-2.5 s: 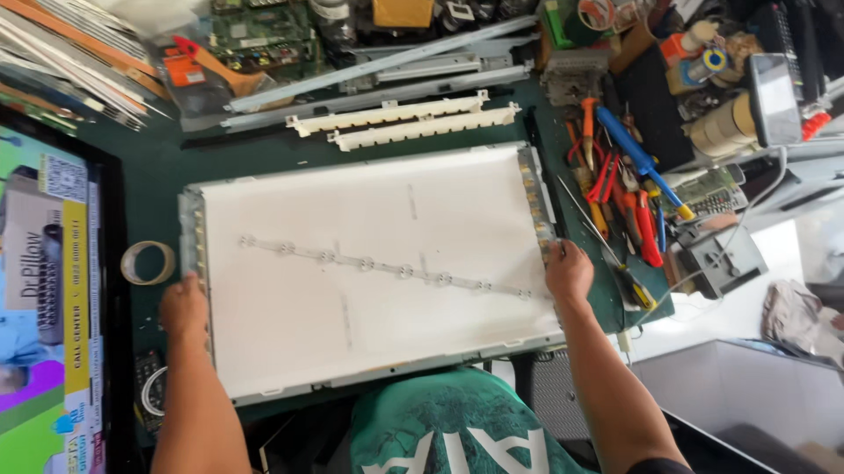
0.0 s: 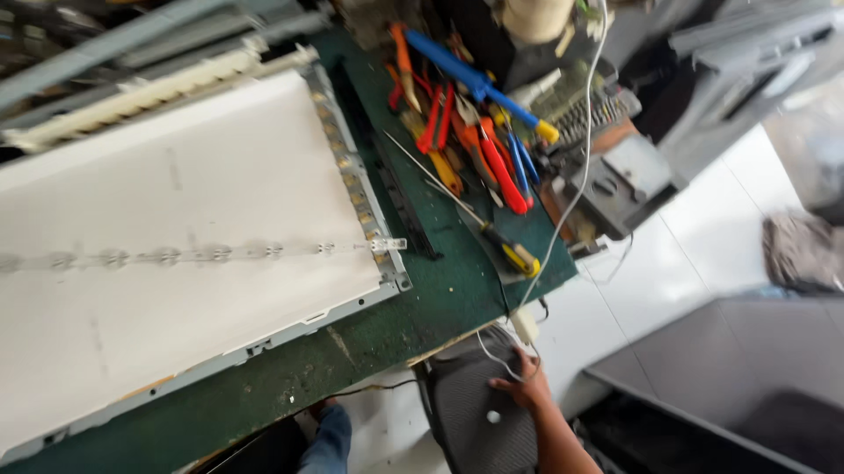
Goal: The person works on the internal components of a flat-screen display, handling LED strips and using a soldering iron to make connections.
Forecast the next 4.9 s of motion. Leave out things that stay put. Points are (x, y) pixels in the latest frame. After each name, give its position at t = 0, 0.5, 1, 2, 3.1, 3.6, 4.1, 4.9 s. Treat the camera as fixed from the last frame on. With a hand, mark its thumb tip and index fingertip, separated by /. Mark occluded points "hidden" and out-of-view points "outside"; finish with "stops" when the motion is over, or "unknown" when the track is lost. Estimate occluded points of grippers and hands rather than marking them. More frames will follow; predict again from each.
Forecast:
white LED strip: (165, 255) (165, 255) (165, 255) (165, 255) (187, 343) hidden hidden (192, 350)
orange soldering iron: (401, 55) (401, 55) (401, 55) (401, 55) (401, 55) (402, 60) (425, 48) (501, 94)
black plastic stool: (485, 411) outside (384, 421) hidden hidden hidden hidden hidden
right hand: (487, 392)/(514, 352) (419, 467)/(426, 449) (403, 466)/(429, 449) (339, 244)/(331, 218) (419, 393)/(422, 374) (408, 99)/(414, 100) (423, 66)/(434, 49) (498, 142)/(481, 119)

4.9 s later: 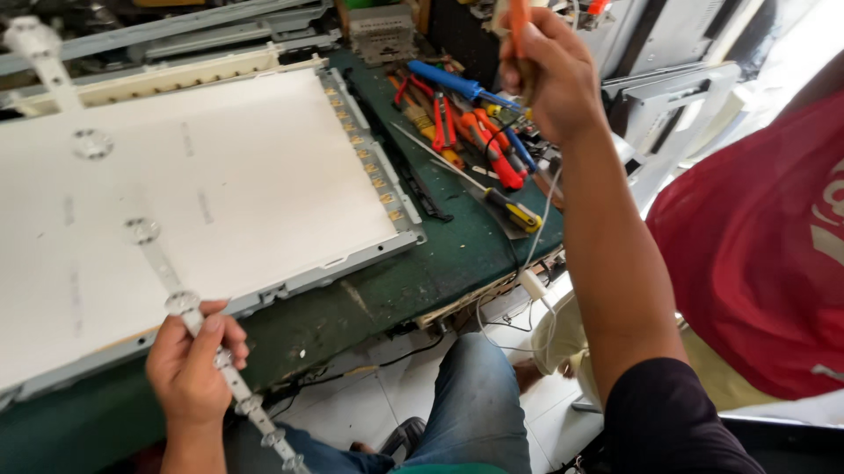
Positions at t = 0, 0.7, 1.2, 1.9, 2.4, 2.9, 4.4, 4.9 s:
white LED strip: (183, 307) (270, 261) (220, 306) (204, 321) (300, 344) (223, 362) (31, 432) (31, 432)
orange soldering iron: (520, 24) (583, 114) (533, 175) (542, 97) (576, 142) (624, 205) (78, 349) (185, 323)
long black plastic trim strip: (400, 158) (400, 158) (400, 158) (400, 158) (400, 158) (400, 158) (395, 60) (168, 31)
yellow and black screwdriver: (501, 203) (501, 203) (503, 195) (456, 205) stops
left hand: (219, 325)/(226, 313) (284, 293)/(288, 310) (228, 338)/(249, 328) (211, 355)/(225, 349) (286, 373)/(302, 332) (325, 342)/(333, 298) (114, 397)/(131, 349) (206, 361)/(200, 336)
right hand: (528, 41)/(510, 31) (540, 159)/(568, 168) (517, 220)/(534, 207) (539, 109)/(536, 142) (781, 101)/(789, 95) (663, 254)/(630, 218) (469, 121)/(460, 109) (270, 43)/(257, 35)

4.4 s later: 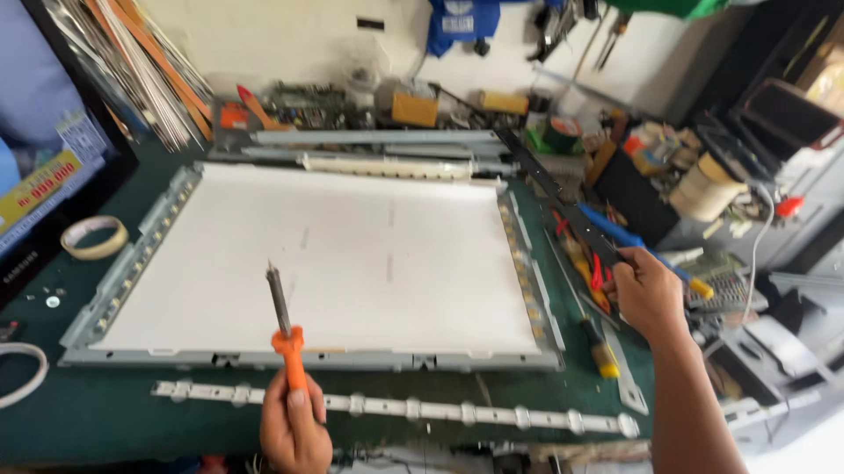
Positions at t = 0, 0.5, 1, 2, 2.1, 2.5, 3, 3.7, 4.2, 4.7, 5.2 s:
white LED strip: (411, 409) (411, 409) (411, 409) (411, 409) (411, 409) (407, 418) (413, 431) (412, 437) (405, 443) stops
orange soldering iron: (289, 348) (322, 357) (376, 396) outside outside outside outside outside outside outside outside
long black plastic trim strip: (567, 211) (403, 149) (423, 157) hidden hidden hidden hidden hidden hidden hidden hidden
left hand: (296, 396)/(310, 363) (324, 396)/(324, 372) unknown
right hand: (621, 276)/(612, 262) (467, 172)/(458, 164) (453, 167)/(453, 153) outside outside outside outside outside outside outside outside

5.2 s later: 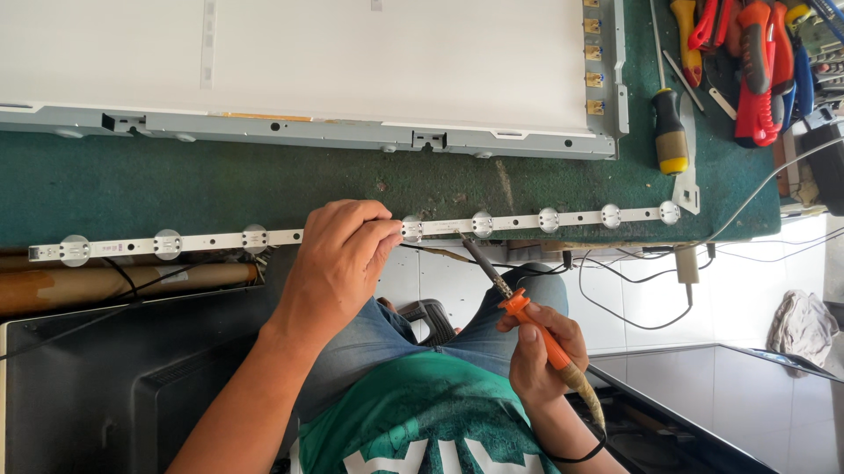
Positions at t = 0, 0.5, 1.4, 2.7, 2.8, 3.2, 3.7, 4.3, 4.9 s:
orange soldering iron: (518, 305) (518, 305) (515, 304) (510, 370) (512, 374) (510, 369) (537, 350) (530, 364) (544, 331)
left hand: (395, 241)/(398, 239) (394, 240)/(397, 240) (394, 241)/(396, 241) (378, 314)/(402, 274) (374, 312)/(399, 282) (385, 321)/(421, 296) (421, 337)/(434, 320) (402, 314)/(407, 275) (384, 237)/(384, 234)
right hand: (531, 336)/(534, 321) (531, 334)/(532, 319) (529, 334)/(529, 319) (520, 399)/(522, 400) (520, 399)/(522, 402) (519, 401)/(519, 407) (555, 379)/(562, 362) (540, 401)/(555, 394) (557, 354)/(569, 347)

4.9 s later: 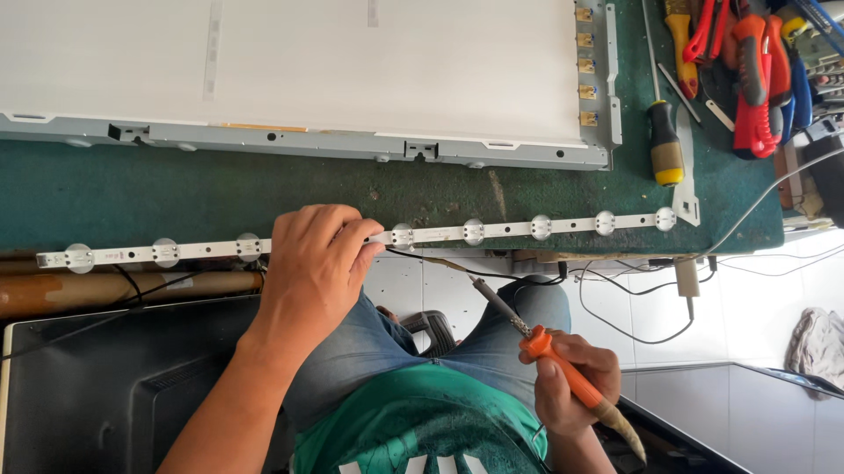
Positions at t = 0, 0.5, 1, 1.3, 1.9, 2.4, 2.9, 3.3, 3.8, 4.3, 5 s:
orange soldering iron: (538, 344) (505, 327) (494, 324) (494, 324) (492, 324) (492, 324) (493, 324) (493, 323) (493, 323) (490, 323) (636, 380)
left hand: (376, 246)/(376, 244) (376, 249)/(379, 248) (373, 250)/(380, 248) (374, 248)/(381, 248) (377, 248)/(382, 249) (377, 248)/(383, 249) (377, 248)/(382, 249) (377, 247)/(382, 250) (377, 248)/(382, 249) (375, 247)/(382, 248) (358, 243)/(376, 228)
right hand: (551, 368)/(563, 360) (510, 357)/(519, 346) (499, 355)/(505, 343) (497, 355)/(505, 344) (498, 355)/(504, 344) (496, 354)/(504, 344) (495, 354)/(504, 346) (494, 353)/(503, 346) (495, 353)/(504, 344) (494, 354)/(503, 345) (648, 414)/(649, 392)

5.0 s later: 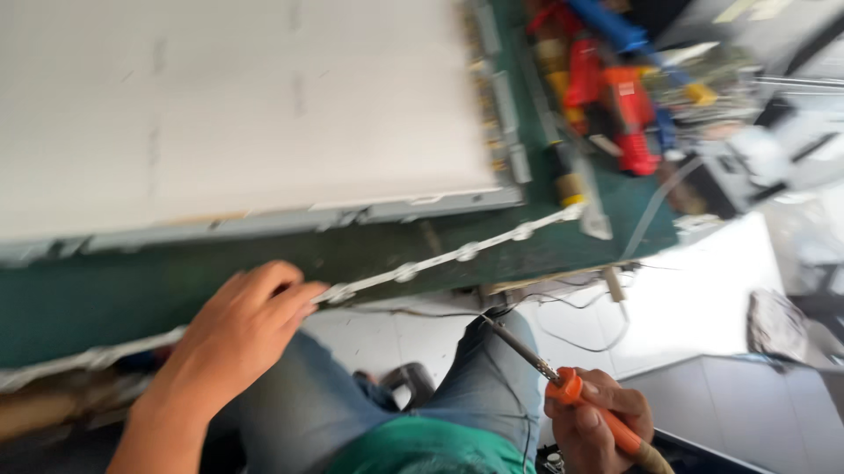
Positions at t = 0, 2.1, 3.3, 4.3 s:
white LED strip: (335, 294) (283, 283) (289, 287) (297, 291)
orange soldering iron: (567, 387) outside stops
left hand: (303, 316)/(318, 298) (277, 297)/(276, 275) (265, 291)/(281, 273) (283, 293)/(292, 278)
right hand: (590, 417)/(586, 396) (570, 62)/(567, 59) (559, 64)/(557, 53) (535, 76)/(542, 68)

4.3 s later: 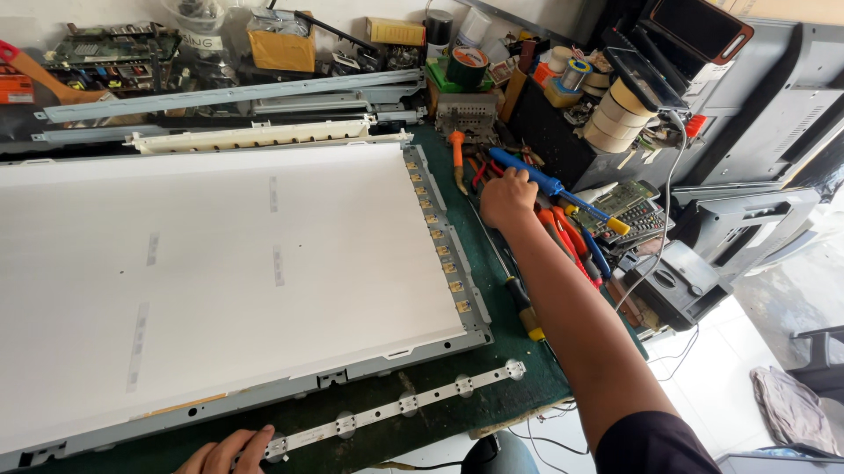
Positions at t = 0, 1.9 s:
white LED strip: (276, 446) (261, 473)
left hand: (260, 451)/(272, 431) outside
right hand: (494, 210)/(500, 203) (520, 416)/(526, 399)

